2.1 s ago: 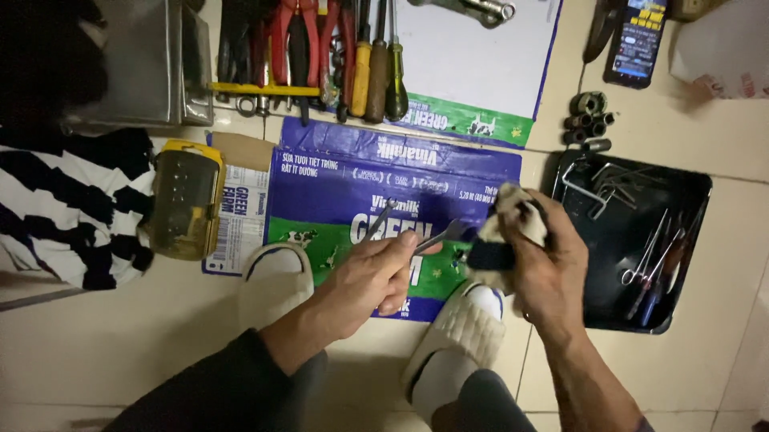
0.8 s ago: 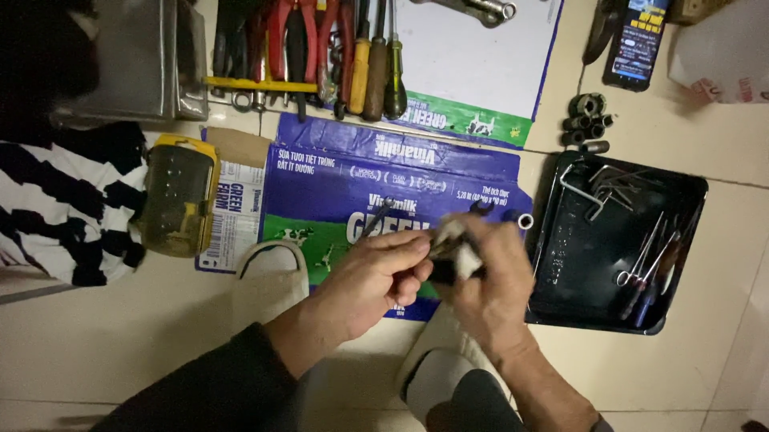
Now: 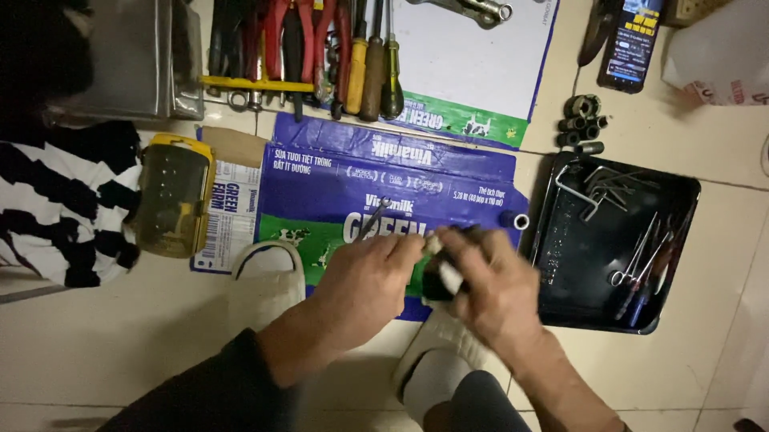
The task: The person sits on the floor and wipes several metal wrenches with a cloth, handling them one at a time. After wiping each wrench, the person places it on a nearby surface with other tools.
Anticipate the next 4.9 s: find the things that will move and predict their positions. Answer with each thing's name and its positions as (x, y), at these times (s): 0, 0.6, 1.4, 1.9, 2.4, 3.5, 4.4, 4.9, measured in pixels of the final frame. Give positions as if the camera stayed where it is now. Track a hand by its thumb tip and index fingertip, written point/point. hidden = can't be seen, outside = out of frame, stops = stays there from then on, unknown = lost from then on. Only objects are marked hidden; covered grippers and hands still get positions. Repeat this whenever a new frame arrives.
black and white striped cloth: (447, 264) (432, 318) (448, 248) (464, 280) (482, 245) (507, 249) (478, 64) (492, 47)
silver combination wrench: (429, 245) (426, 243) (417, 249) (427, 276) (428, 242) (416, 242) outside outside
left hand: (406, 257)/(417, 252) (423, 252)/(432, 260) (410, 261)/(416, 272) (415, 277)/(421, 288) (422, 255)/(428, 266) (408, 246)/(412, 254) (362, 264)/(368, 273) (347, 253)/(347, 264)
right hand: (478, 275)/(452, 233) (430, 274)/(427, 261) (450, 245)/(460, 216) (443, 273)/(445, 248) (483, 222)/(481, 210) (519, 211)/(514, 207) (517, 0)/(503, 20) outside

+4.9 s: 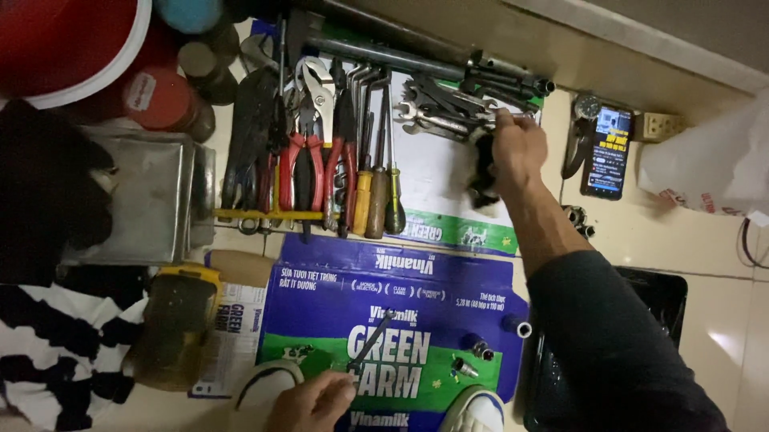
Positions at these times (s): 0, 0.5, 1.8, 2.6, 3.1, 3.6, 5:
black and white striped cloth: (483, 168) (579, 127) hidden (552, 143) (526, 149) hidden (497, 153)
silver combination wrench: (445, 120) (448, 122) (445, 156) (443, 154) (442, 163) (444, 133) (446, 123)
left hand: (353, 378)/(352, 382) (345, 381)/(348, 382) (349, 383)/(348, 389) (344, 388)/(340, 387) (337, 381)/(336, 380) (334, 378)/(334, 378) (328, 372)/(327, 373)
right hand: (502, 110)/(502, 124) (518, 139)/(513, 115) (466, 172)/(488, 152) (481, 160)/(493, 155) (460, 166)/(473, 158) (470, 137)/(483, 130) (463, 101)/(467, 74)

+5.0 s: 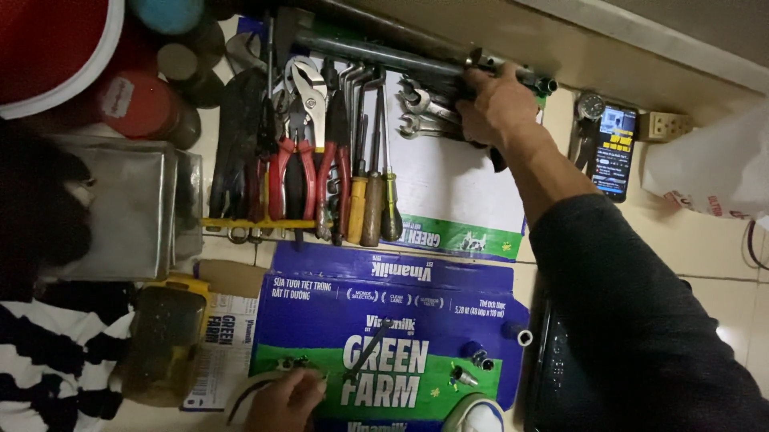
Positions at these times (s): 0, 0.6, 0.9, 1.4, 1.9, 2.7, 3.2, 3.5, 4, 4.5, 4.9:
black and white striped cloth: (496, 156) (499, 174) (497, 177) (494, 184) (497, 174) (489, 182) (504, 176) (514, 173) (542, 430) outside outside
bunch of metal wrenches: (447, 110) (443, 111) (442, 108) (445, 117) (449, 114) (433, 121) (436, 124) (443, 121) (454, 136) (477, 130) (457, 126)
left hand: (322, 383)/(322, 383) (324, 378)/(325, 380) (323, 379)/(324, 380) (321, 374)/(322, 378) (321, 378)/(322, 376) (322, 376)/(325, 378) (322, 378)/(325, 377) (325, 375)/(326, 376) (397, 271)/(390, 270) (440, 154)/(429, 119) (400, 130)/(428, 110)
right hand: (461, 102)/(465, 74) (466, 131)/(452, 94) (445, 133)/(449, 97) (445, 141)/(448, 122) (459, 126)/(468, 112) (436, 128)/(462, 109) (474, 125)/(449, 109) (460, 127)/(465, 98) (511, 375)/(498, 351) (530, 400)/(506, 383) (524, 397)/(503, 380)

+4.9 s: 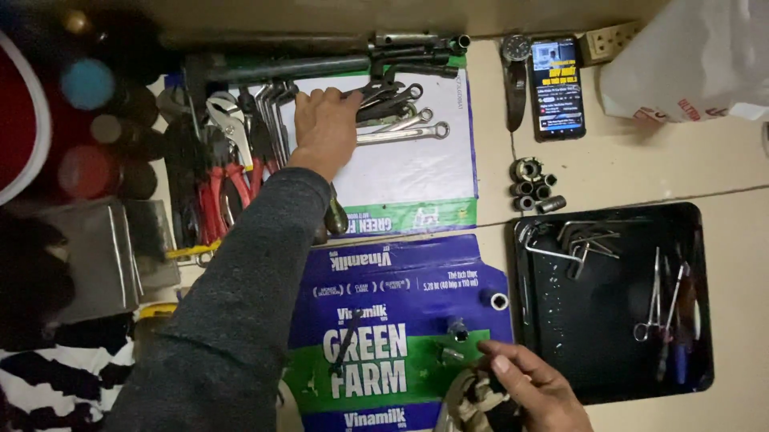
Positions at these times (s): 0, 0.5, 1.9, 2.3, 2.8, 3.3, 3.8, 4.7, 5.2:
black and white striped cloth: (481, 402) (475, 388) (444, 398) (376, 398) (385, 405) (381, 412) (359, 379) (456, 327) (413, 416)
dark open-ended wrench: (341, 346) (341, 346) (341, 346) (341, 346) (345, 341) (350, 337) (379, 360) (408, 384) (356, 414)
bunch of metal wrenches: (382, 108) (377, 111) (364, 118) stops
left hand: (333, 128)/(356, 102) (351, 114)/(352, 110) (370, 243)/(366, 233) (338, 378)/(323, 378) (345, 354)/(332, 356) (353, 363)/(341, 365) (377, 398)/(379, 375) (380, 416)/(396, 395) (345, 405)/(357, 395)
right hand: (496, 359)/(480, 346) (496, 351)/(483, 340) (430, 411)/(427, 348) (397, 423)/(370, 372) outside/(371, 408) outside/(376, 402) (370, 393)/(365, 357) (450, 313)/(454, 292) (403, 431)/(391, 390)

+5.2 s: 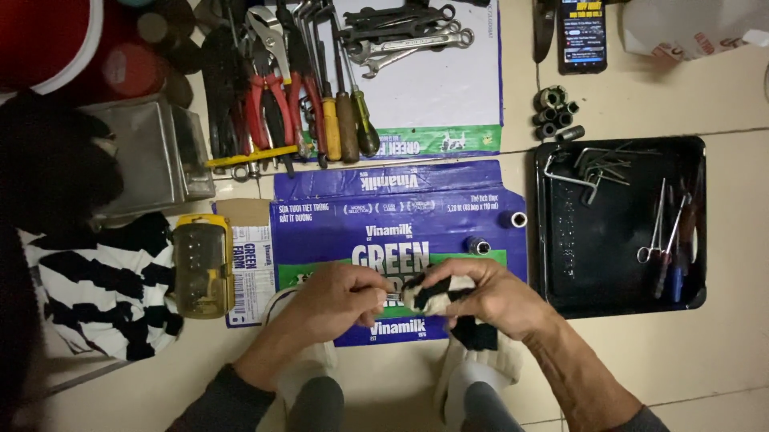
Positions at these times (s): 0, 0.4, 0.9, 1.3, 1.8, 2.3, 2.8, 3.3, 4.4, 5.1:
black and white striped cloth: (447, 300) (475, 234) (431, 275) (420, 307) (446, 273) (448, 260) (454, 248) (457, 278) (423, 115) (486, 67)
dark open-ended wrench: (396, 295) (414, 259) (423, 263) (394, 286) (397, 272) (421, 278) (430, 274) (403, 265) (426, 82) (390, 26)
left hand: (383, 293)/(392, 290) (413, 300)/(422, 299) (410, 303)/(409, 312) (402, 268)/(400, 264) (384, 266)/(387, 270) (412, 291)/(418, 301) (417, 296)/(428, 305) (382, 274)/(388, 286) (357, 270)/(365, 267) (340, 279)/(351, 281)
right hand: (438, 313)/(426, 280) (485, 216)/(485, 205) (417, 274)/(424, 251) (419, 321)/(400, 297) (448, 291)/(442, 264) (451, 256)/(449, 230) (444, 252)/(445, 230) (451, 277)/(445, 258) (431, 68)/(429, 75) (431, 76)/(403, 21)

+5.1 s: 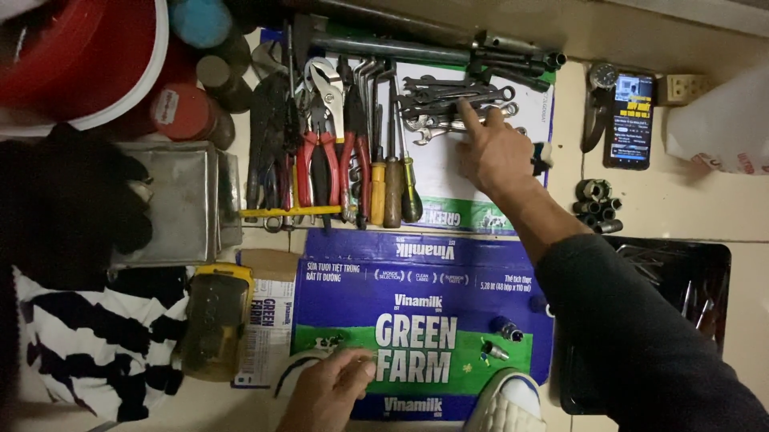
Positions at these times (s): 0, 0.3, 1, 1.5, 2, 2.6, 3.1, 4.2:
black and white striped cloth: (540, 157) (525, 116) (520, 104) (526, 108) (534, 123) (585, 118) hidden (583, 159)
bunch of metal wrenches: (457, 106) (454, 105) (454, 114) (456, 119) (463, 128) (497, 111) (497, 116) (507, 119)
left hand: (370, 362)/(376, 358) (360, 361)/(363, 354) (361, 363)/(360, 358) (364, 364)/(360, 361) (369, 373)/(370, 362) stops
right hand: (481, 154)/(461, 97) (474, 127)/(430, 83) (458, 123)/(447, 101) (472, 139)/(452, 105) (463, 145)/(462, 115) (514, 131)/(503, 98) (494, 133)/(505, 87) (507, 162)/(503, 134)

